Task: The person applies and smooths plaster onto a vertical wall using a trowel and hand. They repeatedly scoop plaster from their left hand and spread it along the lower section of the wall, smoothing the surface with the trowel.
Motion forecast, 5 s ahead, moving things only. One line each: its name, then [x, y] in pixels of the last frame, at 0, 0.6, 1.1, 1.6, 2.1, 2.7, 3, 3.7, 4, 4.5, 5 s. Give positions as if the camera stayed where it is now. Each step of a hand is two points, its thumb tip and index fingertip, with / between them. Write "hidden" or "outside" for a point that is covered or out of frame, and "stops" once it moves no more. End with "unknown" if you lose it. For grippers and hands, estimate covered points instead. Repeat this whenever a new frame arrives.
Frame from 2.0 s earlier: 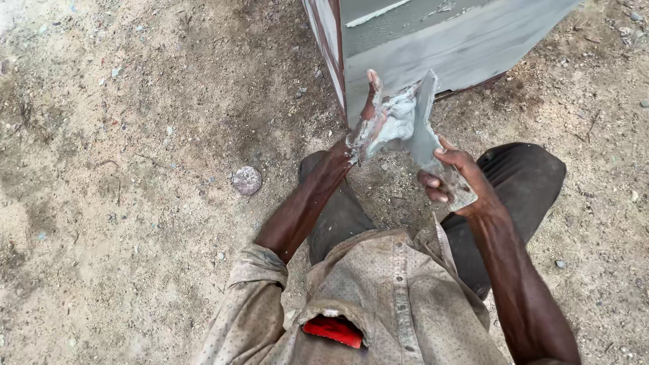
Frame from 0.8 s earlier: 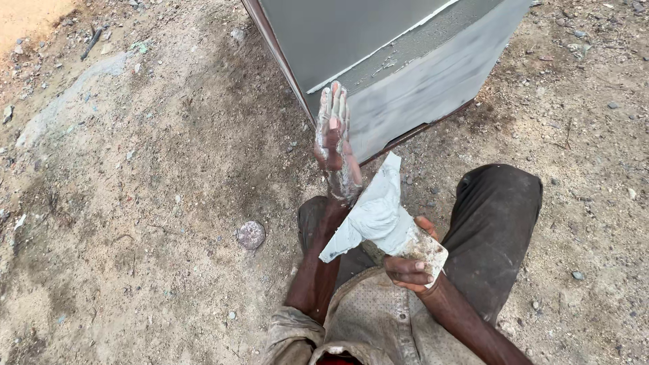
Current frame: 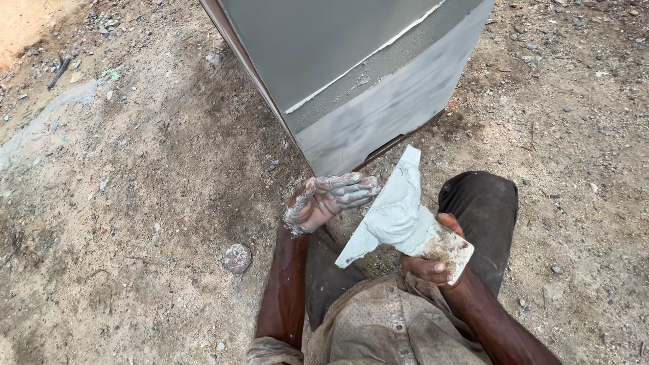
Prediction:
T-shaped putty trowel: [408, 225] [361, 202] [407, 174] [376, 210] [478, 77] [474, 37] [467, 38] [391, 143] [365, 200] [377, 201] [486, 43]
left hand: [311, 177]/[354, 169] [326, 177]/[356, 155] [318, 166]/[359, 148] [343, 150]/[378, 156] [330, 191]/[353, 185] [318, 221]/[337, 211] [315, 217]/[337, 212] [342, 149]/[363, 144] [319, 173]/[343, 153] [307, 134]/[354, 131] [315, 203]/[337, 201]
right hand: [447, 217]/[401, 221] [380, 245]/[368, 201] [436, 191]/[407, 177] [393, 241]/[388, 211] [482, 92]/[474, 86] [474, 32]/[491, 21] [462, 38]/[481, 28] [392, 179]/[399, 138] [382, 235]/[372, 198] [396, 217]/[379, 194] [487, 44]/[493, 36]

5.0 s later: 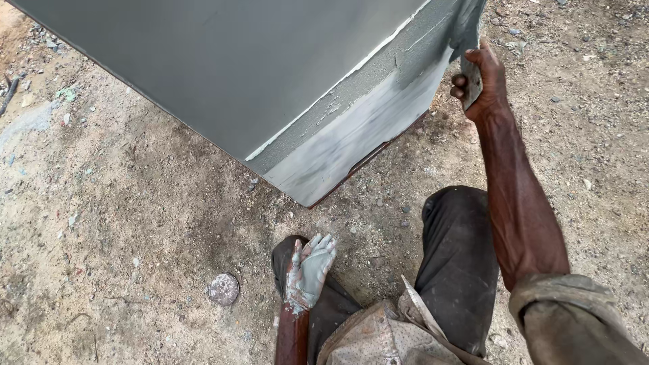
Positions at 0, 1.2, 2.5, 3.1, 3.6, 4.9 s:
T-shaped putty trowel: [469, 53] [283, 179] [336, 253] [388, 220] [470, 38] [259, 203]
left hand: [296, 244]/[321, 235] [217, 333]/[242, 306] [226, 254]/[264, 214] [333, 196]/[356, 188] [321, 244]/[332, 233] [205, 341]/[224, 312]
right hand: [470, 56]/[476, 43] [262, 182]/[311, 163] [351, 285]/[333, 244] [425, 220]/[385, 223] [465, 56]/[482, 34] [234, 214]/[274, 194]

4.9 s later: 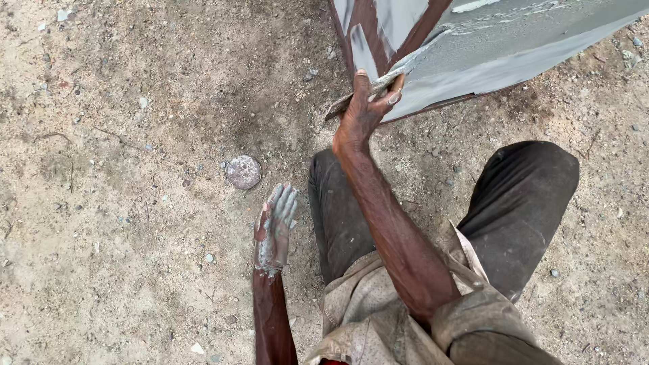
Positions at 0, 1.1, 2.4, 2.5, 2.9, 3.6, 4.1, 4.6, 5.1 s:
T-shaped putty trowel: [390, 77] [506, 124] outside hidden [645, 123] outside outside outside outside
left hand: [268, 200]/[279, 182] [366, 95]/[394, 74] [437, 94]/[453, 101] [473, 85]/[491, 90] [544, 60]/[597, 54] [401, 133]/[428, 129] [385, 140]/[408, 139] [379, 140]/[402, 139] [495, 82]/[531, 90]
right hand: [360, 75]/[405, 76] [504, 152]/[494, 124] outside unknown

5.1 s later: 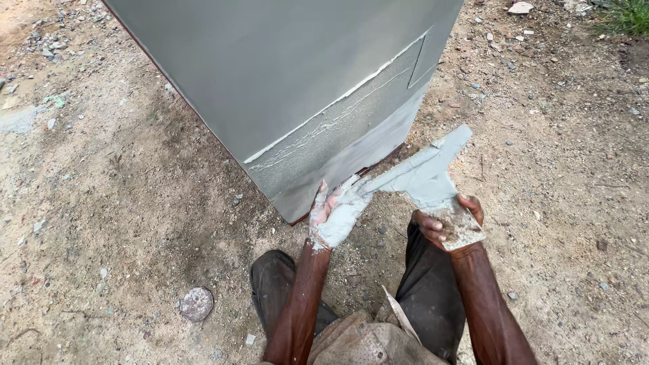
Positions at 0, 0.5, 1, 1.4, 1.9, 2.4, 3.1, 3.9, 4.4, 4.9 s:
T-shaped putty trowel: [432, 189] [341, 237] [459, 55] [454, 50] [426, 67] [333, 139] [280, 238] [330, 231] [350, 236] [337, 280]
left hand: [318, 183]/[351, 176] [268, 205]/[302, 182] [260, 246]/[288, 232] [250, 247]/[277, 234] [243, 252]/[269, 239] [243, 234]/[259, 223] [223, 243]/[241, 219] [243, 244]/[280, 214] [255, 215]/[301, 198] [276, 221]/[317, 202]
right hand: [462, 198]/[424, 185] [362, 271]/[343, 234] [464, 49]/[461, 57] [457, 40]/[461, 48] [430, 59]/[429, 68] [335, 147]/[348, 135] [287, 266]/[271, 241] [360, 240]/[334, 232] [365, 247]/[352, 229] [372, 275]/[331, 285]

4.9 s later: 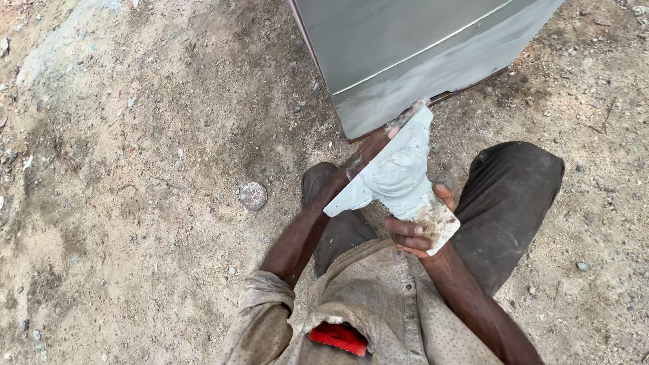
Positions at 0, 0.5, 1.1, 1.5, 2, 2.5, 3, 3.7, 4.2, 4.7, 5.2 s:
T-shaped putty trowel: [401, 185] [425, 212] [436, 194] [359, 181] [402, 145] [512, 100] [442, 159] [523, 112] [535, 52] [548, 20] [539, 23]
left hand: [347, 111]/[396, 100] [395, 157]/[404, 109] [322, 148]/[366, 139] [328, 161]/[362, 139] [273, 160]/[301, 121] [325, 133]/[374, 109] [402, 118]/[410, 127] [386, 135]/[407, 130] [344, 153]/[366, 145] [347, 168]/[363, 165] [352, 171]/[368, 170]
right hand: [441, 187]/[394, 187] [461, 208]/[417, 213] [476, 190]/[425, 195] [387, 217]/[366, 176] [410, 184]/[400, 145] [535, 124]/[513, 117] [450, 177]/[447, 152] [541, 125]/[517, 116] [542, 52]/[530, 52] [545, 23]/[557, 12] [537, 15]/[563, 4]

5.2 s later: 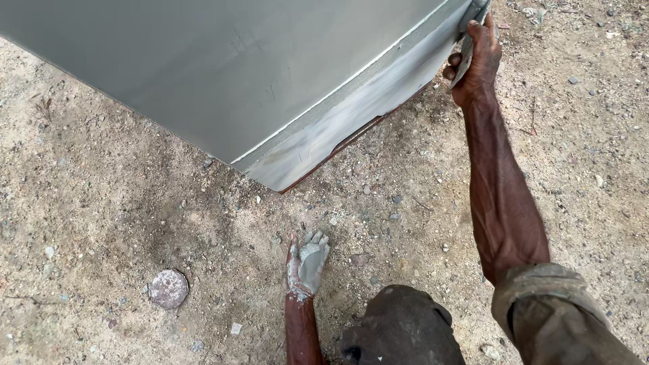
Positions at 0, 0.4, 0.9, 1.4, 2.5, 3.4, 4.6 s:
T-shaped putty trowel: [471, 36] [415, 64] [378, 205] [378, 233] [359, 111] [238, 190] [294, 280]
left hand: [294, 238]/[313, 228] [301, 217]/[323, 208] [329, 171]/[360, 154] [310, 155]/[368, 147] [171, 293]/[203, 276] [127, 340]/[166, 310] [209, 218]/[249, 195]
right hand: [470, 28]/[489, 13] [401, 73]/[429, 60] [396, 253]/[384, 207] [402, 259]/[386, 224] [339, 125]/[370, 109] [196, 211]/[258, 180] [335, 300]/[308, 263]

